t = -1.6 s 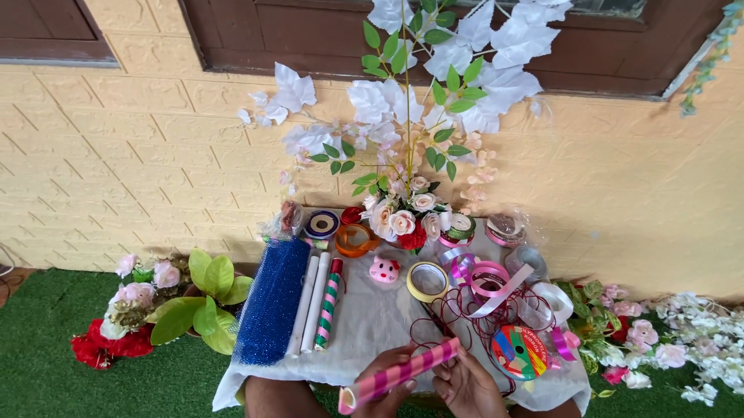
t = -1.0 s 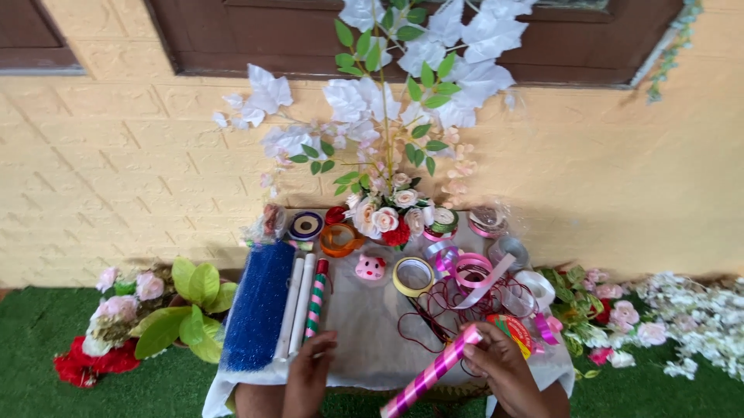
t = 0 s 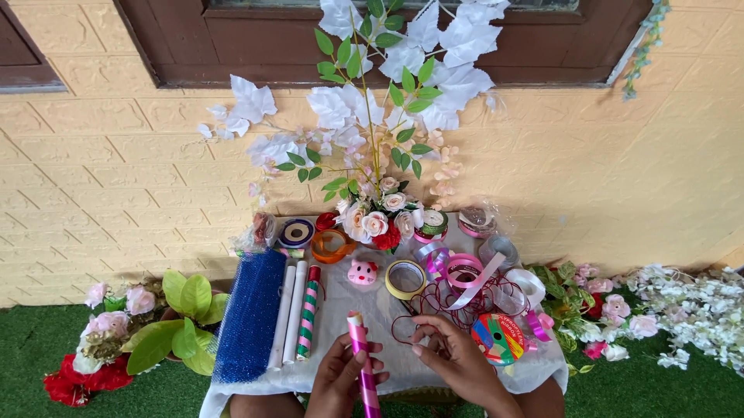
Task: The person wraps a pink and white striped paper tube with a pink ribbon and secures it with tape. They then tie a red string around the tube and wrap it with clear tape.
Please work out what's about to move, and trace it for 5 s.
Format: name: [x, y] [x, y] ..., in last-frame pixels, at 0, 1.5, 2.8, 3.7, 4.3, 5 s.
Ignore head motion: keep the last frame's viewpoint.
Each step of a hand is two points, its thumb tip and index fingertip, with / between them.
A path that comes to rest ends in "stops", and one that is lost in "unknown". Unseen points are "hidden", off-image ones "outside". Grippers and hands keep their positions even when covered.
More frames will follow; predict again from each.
pink striped paper tube: [365, 372] [283, 327] [318, 337] [322, 338] [322, 338] [358, 358]
dark red string: [435, 312] [433, 320] [432, 321] [434, 321] [434, 321] [425, 329]
left hand: [364, 352]/[368, 334] [237, 296]/[243, 279] [285, 311]/[288, 297] [288, 309]/[289, 290] [293, 309]/[294, 293] [359, 315]/[367, 311]
right hand: [416, 346]/[411, 322] [437, 361]/[432, 358] [372, 368]/[366, 366] [384, 368]/[377, 361] [379, 372]/[375, 365] [431, 338]/[435, 340]

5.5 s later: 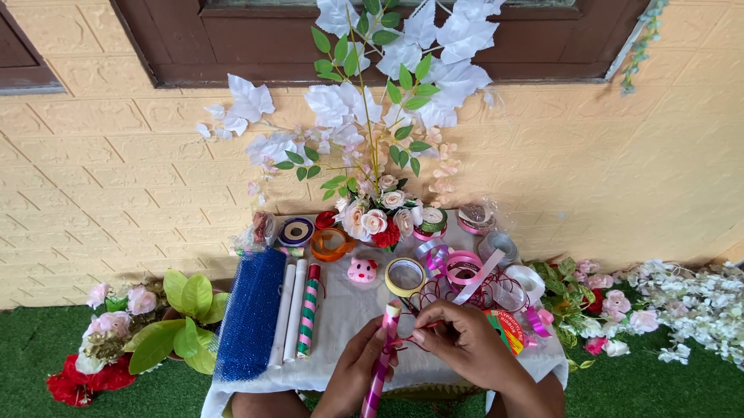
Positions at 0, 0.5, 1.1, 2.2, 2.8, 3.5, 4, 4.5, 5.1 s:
pink striped paper tube: [380, 365] [387, 367] [391, 372] [383, 368] [384, 368] [387, 372] [388, 373] [392, 376] [398, 378]
dark red string: [415, 329] [420, 323] [424, 314] [417, 313] [419, 335] [424, 332] [422, 335] stops
left hand: [383, 328]/[400, 320] [403, 343]/[411, 329] [394, 349]/[413, 330] [393, 337]/[403, 334] [388, 329]/[402, 326] [397, 330]/[413, 331] [397, 333]/[413, 338] [403, 341]/[415, 344] [402, 349]/[416, 337]
right hand: [416, 335]/[414, 333] [422, 315]/[421, 311] [444, 301]/[444, 298] [404, 340]/[402, 326] [421, 332]/[415, 328] [408, 337]/[403, 325] [414, 336]/[408, 323] [413, 326]/[405, 321] [409, 326]/[406, 323]

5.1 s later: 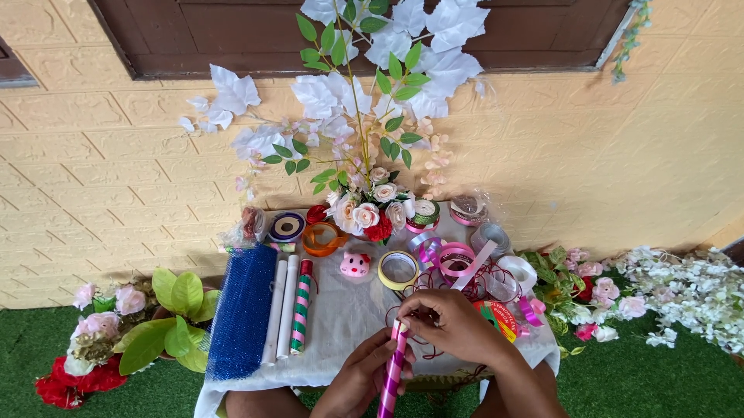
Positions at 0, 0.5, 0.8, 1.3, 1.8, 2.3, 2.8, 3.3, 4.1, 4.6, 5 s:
pink striped paper tube: [392, 373] [391, 374] [389, 376] [386, 377] [381, 377] [381, 378] [383, 375] [382, 372] [392, 372] [381, 365] [377, 371]
left hand: [395, 343]/[410, 331] [397, 342]/[410, 335] [392, 331]/[410, 336] [392, 329]/[411, 339] [390, 329]/[402, 348] [391, 330]/[405, 345] [392, 332]/[405, 345] [392, 331]/[403, 344] [417, 361]/[415, 377] [393, 346]/[403, 360] [382, 331]/[403, 339]
right hand: [403, 321]/[399, 318] [401, 324]/[398, 320] [399, 323]/[398, 321] [396, 325]/[393, 324] [395, 327]/[393, 323] [392, 328]/[392, 324] [395, 330]/[393, 324] [394, 329]/[394, 325] [399, 337]/[394, 333] [399, 328]/[396, 329] [403, 319]/[397, 319]

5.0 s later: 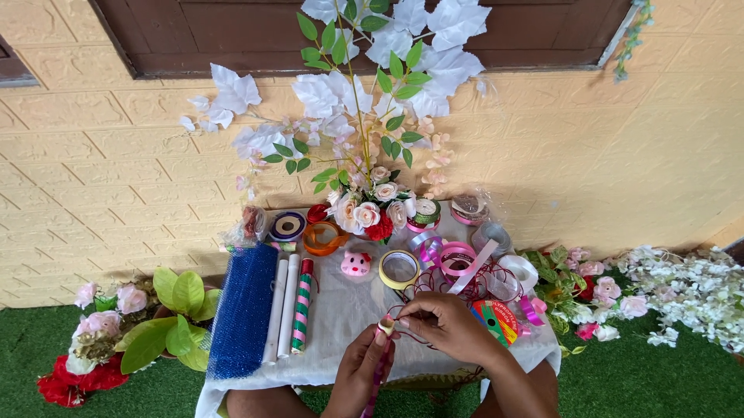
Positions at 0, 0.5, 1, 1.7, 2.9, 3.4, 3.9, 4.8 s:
pink striped paper tube: [378, 370] [377, 367] [370, 354] [350, 372] [364, 375] [379, 365] [380, 365] [379, 357]
dark red string: [409, 330] [402, 324] [399, 324] [408, 328] [423, 334] [404, 327] [401, 320] [417, 343]
left hand: [383, 330]/[404, 339] [381, 329]/[401, 323] [378, 322]/[393, 327] [401, 337]/[394, 342] [414, 350]/[413, 336] [377, 319]/[394, 333] [379, 321]/[397, 323] [408, 337]/[408, 332]
right hand: [403, 319]/[398, 319] [398, 324]/[395, 324] [396, 335]/[395, 334] [406, 331]/[408, 335] [406, 322]/[404, 323] [401, 319]/[403, 326] [398, 321]/[392, 318] [400, 330]/[406, 340]

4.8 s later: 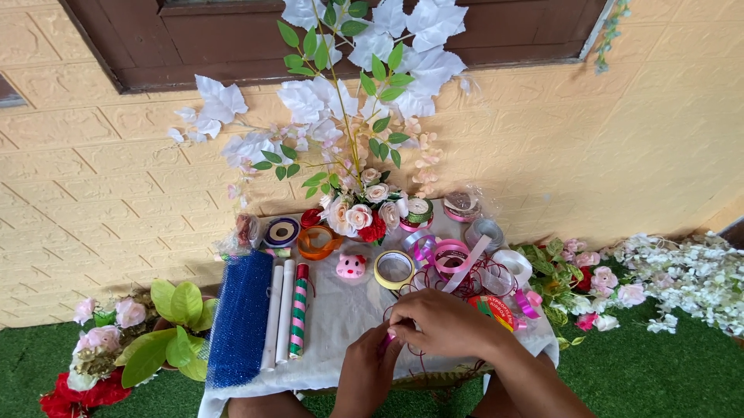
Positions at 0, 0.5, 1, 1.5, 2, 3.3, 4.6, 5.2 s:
pink striped paper tube: [374, 358] [369, 374] [371, 360] [364, 369] [368, 370] [366, 320] [358, 291] [342, 309]
dark red string: [412, 341] [423, 339] [423, 333] [407, 319] [404, 323] [399, 313] [409, 293] [408, 296]
left hand: [403, 337]/[403, 331] [413, 350]/[404, 361] [386, 342]/[399, 326] [369, 327]/[385, 333] [375, 335]/[395, 331] [387, 276]/[405, 278] [386, 276]/[388, 290] [394, 282]/[376, 304]
right hand: [393, 330]/[400, 339] [394, 324]/[402, 329] [418, 313]/[421, 315] [454, 266]/[448, 275] [405, 299]/[401, 279] [393, 287]/[381, 264] [408, 259]/[403, 259] [392, 262]/[386, 260]

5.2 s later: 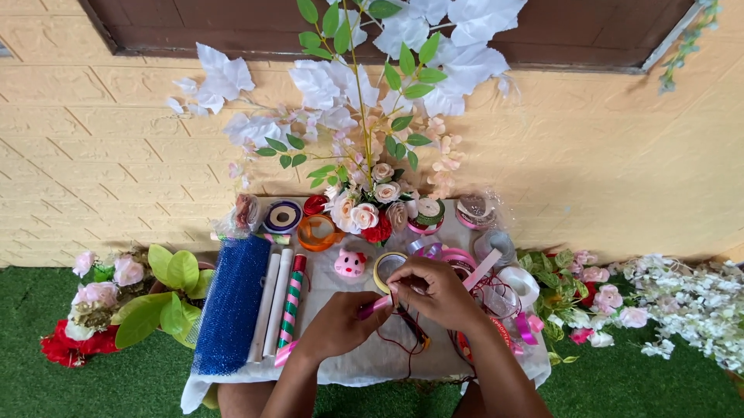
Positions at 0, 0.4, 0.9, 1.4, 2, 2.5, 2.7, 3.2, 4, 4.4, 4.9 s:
pink striped paper tube: [334, 327] [335, 326] [331, 325] [346, 331] [346, 328] [330, 318] [328, 312] [331, 310] [346, 310] [362, 325] [365, 332]
dark red string: [405, 325] [404, 324] [396, 324] [390, 320] [390, 318] [398, 320] [404, 316] [411, 315] [405, 314] stops
left hand: [391, 306]/[370, 326] [392, 314]/[373, 331] [378, 306]/[385, 304] [367, 293]/[379, 302] [369, 284]/[373, 303] [386, 289]/[377, 296] [391, 286]/[376, 294] [397, 299]/[379, 310] [394, 300]/[399, 294] [369, 276]/[385, 285] [368, 278]/[386, 287]
right hand: [392, 287]/[386, 283] [384, 287]/[380, 283] [383, 285]/[378, 285] [383, 289]/[376, 286] [382, 296]/[378, 295] [390, 292]/[391, 291] [402, 283]/[404, 287] [401, 272]/[402, 277] [399, 275]/[396, 279] [396, 276]/[392, 276] [392, 279]/[387, 279]

